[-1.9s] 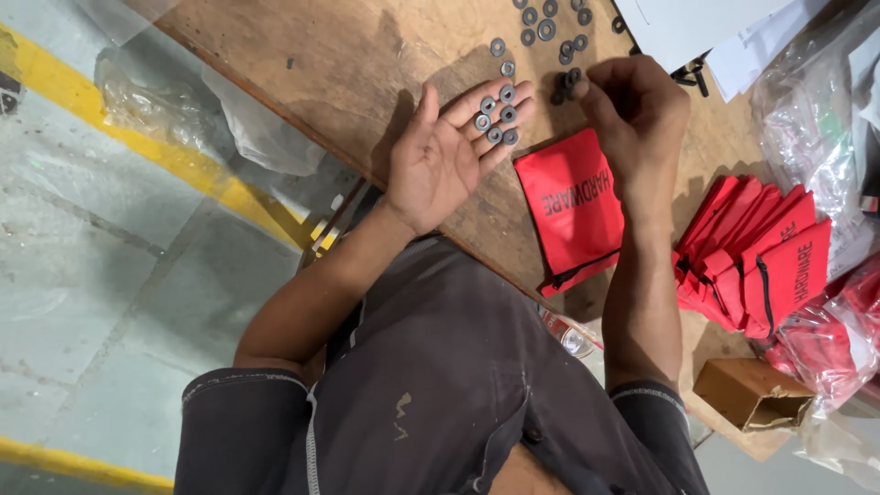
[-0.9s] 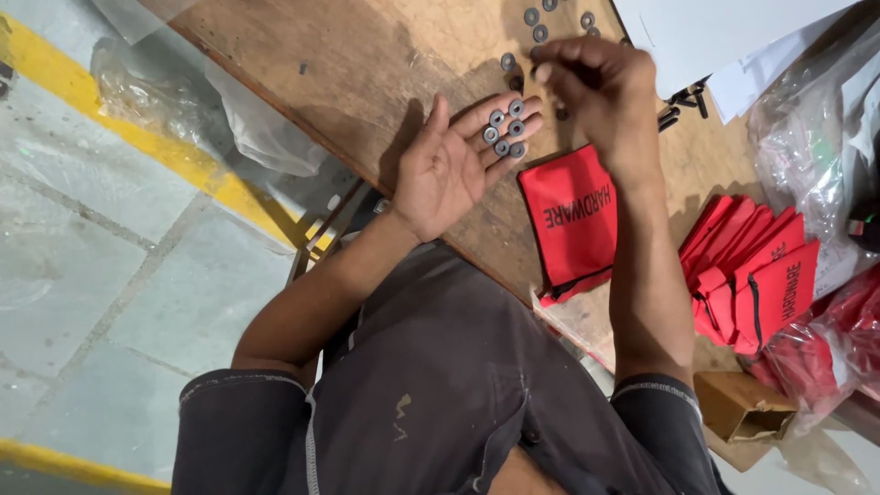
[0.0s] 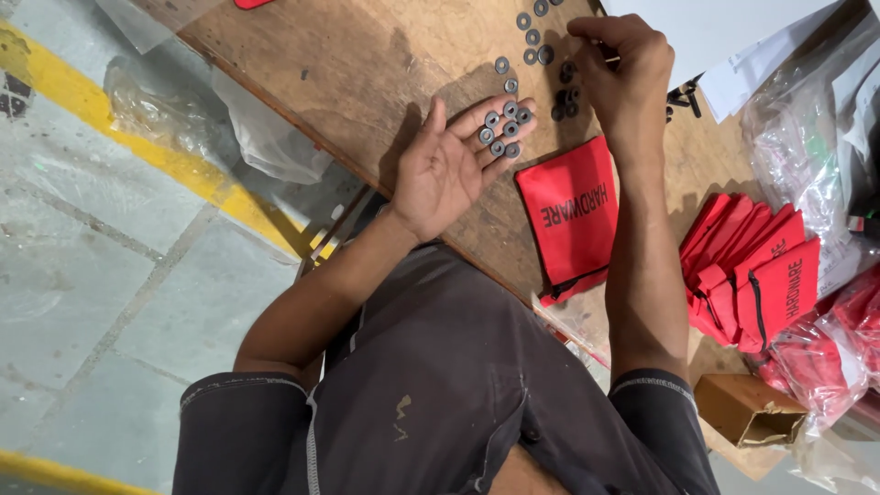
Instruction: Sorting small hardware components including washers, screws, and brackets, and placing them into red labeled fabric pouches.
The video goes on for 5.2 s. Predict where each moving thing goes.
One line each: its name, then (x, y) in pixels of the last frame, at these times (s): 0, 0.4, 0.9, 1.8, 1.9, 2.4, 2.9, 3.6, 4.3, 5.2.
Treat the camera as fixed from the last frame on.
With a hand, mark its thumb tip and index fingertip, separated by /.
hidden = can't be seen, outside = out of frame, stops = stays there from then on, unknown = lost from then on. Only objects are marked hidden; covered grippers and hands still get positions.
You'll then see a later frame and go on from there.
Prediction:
small bunch of grey washers: (503, 129) (503, 132) (502, 128) (498, 127) (497, 131) (499, 138) (484, 154) (491, 134) (495, 137) (496, 140)
right hand: (583, 45)/(577, 20) (563, 23)/(566, 12) (571, 17)/(563, 8) (578, 103)/(580, 88) (581, 80)/(579, 62) (525, 31)/(531, 32) (489, 147)/(486, 126) (552, 185)/(509, 140) (524, 156)/(479, 143) (581, 154)/(629, 89)

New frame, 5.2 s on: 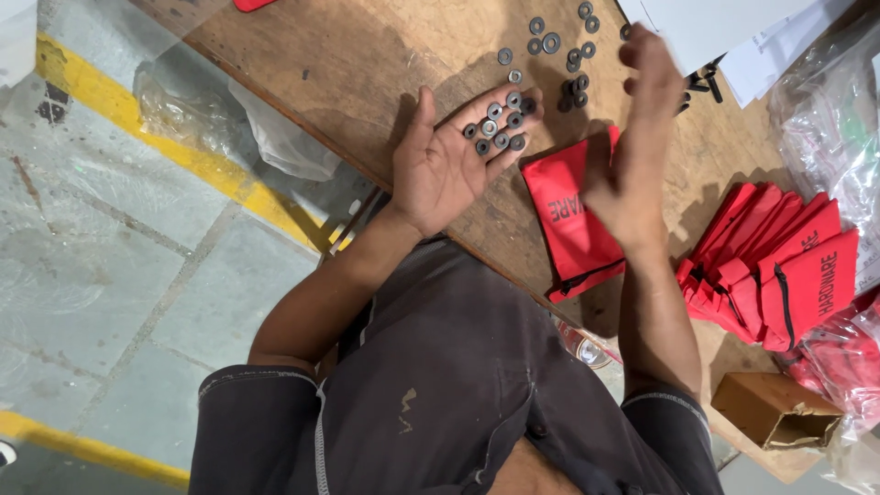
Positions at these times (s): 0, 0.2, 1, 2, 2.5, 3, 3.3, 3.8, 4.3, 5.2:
red HARDWARE zip pouch: (572, 214) (572, 214) (572, 214) (572, 214) (572, 214) (572, 214) (609, 174) (664, 196) (708, 202) (645, 193)
small bunch of grey washers: (499, 124) (496, 125) (495, 122) (512, 120) (576, 128) (603, 160) (699, 243) (655, 246) hidden hidden
left hand: (418, 89)/(514, 87) (416, 88)/(513, 87) (417, 87)/(513, 84) (432, 82)/(530, 81) (535, 95)/(587, 110) (666, 132)/(689, 117) (646, 239)/(657, 207) (676, 241)/(699, 229) (696, 223)/(717, 211) (630, 265)/(654, 251)
right hand: (591, 132)/(634, 58) (606, 134)/(680, 58) (575, 161)/(608, 96) (593, 129)/(608, 85) (641, 116)/(606, 85) (650, 144)/(622, 123) (751, 233)/(709, 205) (704, 233)/(652, 214) (774, 232)/(694, 201) (616, 281)/(606, 257)

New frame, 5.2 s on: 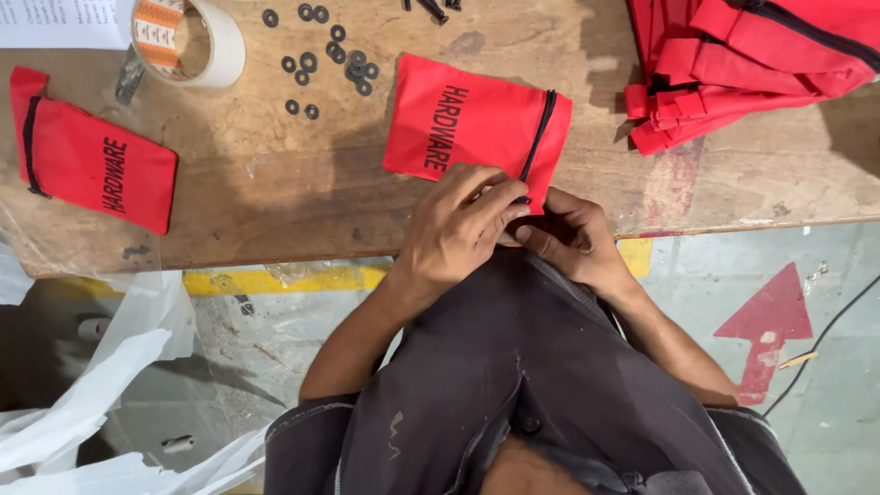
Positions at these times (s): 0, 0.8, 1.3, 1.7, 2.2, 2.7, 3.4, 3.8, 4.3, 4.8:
red HARDWARE zip pouch: (476, 131) (465, 129) (480, 146) (483, 177) (394, 162) (221, 133) (39, 103) stops
left hand: (517, 208)/(521, 183) (509, 153)/(506, 146) (531, 81)/(525, 58) (508, 210)/(451, 70) (428, 190)/(366, 126) unknown
right hand: (523, 228)/(511, 203) (523, 208)/(518, 219) (523, 205)/(530, 189) (505, 205)/(494, 210) (487, 221)/(479, 190) (499, 207)/(492, 191) (469, 197)/(458, 185) (487, 132)/(477, 104) outside outside

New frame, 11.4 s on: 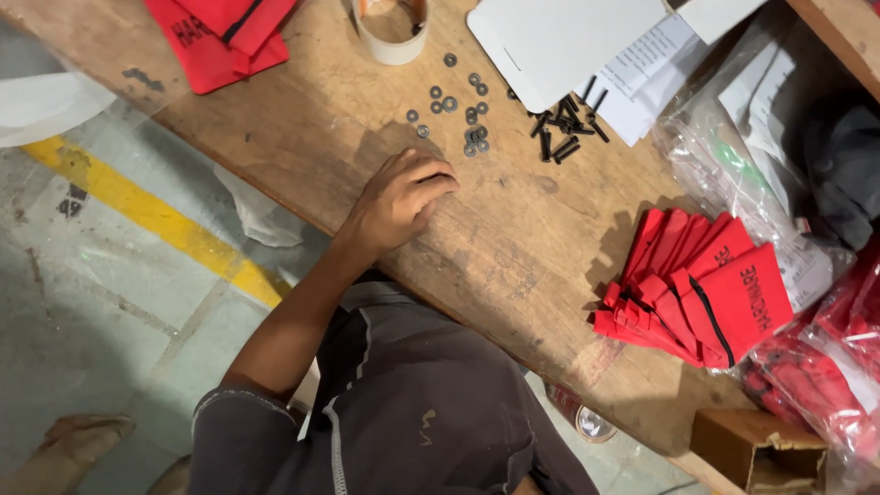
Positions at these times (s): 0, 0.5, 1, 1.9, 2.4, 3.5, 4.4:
white cardboard box with lid flap: (577, 34) (577, 34) (577, 34) (577, 34) (577, 34) (580, 47) (565, 85)
left hand: (434, 198)/(452, 188) (436, 191)/(457, 180) (444, 191)/(460, 182) (440, 194)/(453, 181) (431, 182)/(445, 164) (444, 176)/(455, 167) (407, 163)/(407, 140)

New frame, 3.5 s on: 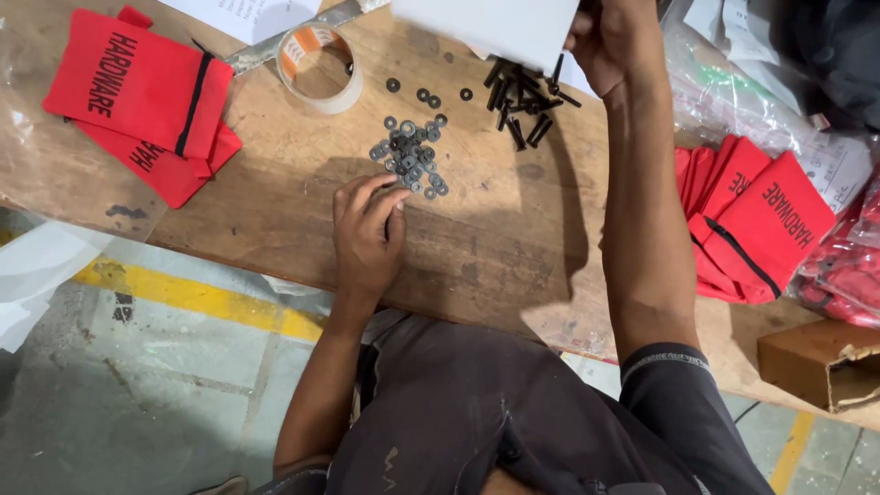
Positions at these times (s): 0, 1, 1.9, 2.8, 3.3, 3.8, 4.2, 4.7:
white cardboard box with lid flap: (492, 22) (479, 85) stops
few grey washers: hidden hidden (416, 206) (407, 210) (412, 205) (406, 208) (397, 210) (391, 210)
left hand: (398, 204)/(406, 191) (356, 205)/(347, 182) (357, 217)/(413, 183) (348, 223)/(405, 188) (345, 221)/(404, 187) (347, 224)/(401, 191) (337, 226)/(389, 194) (325, 231)/(380, 189)
right hand: outside (462, 164)/(454, 149) (447, 186)/(445, 183) (448, 167)/(449, 161) (439, 184)/(439, 183) (442, 161)/(433, 147) (422, 165)/(425, 155) (422, 240)/(408, 229)

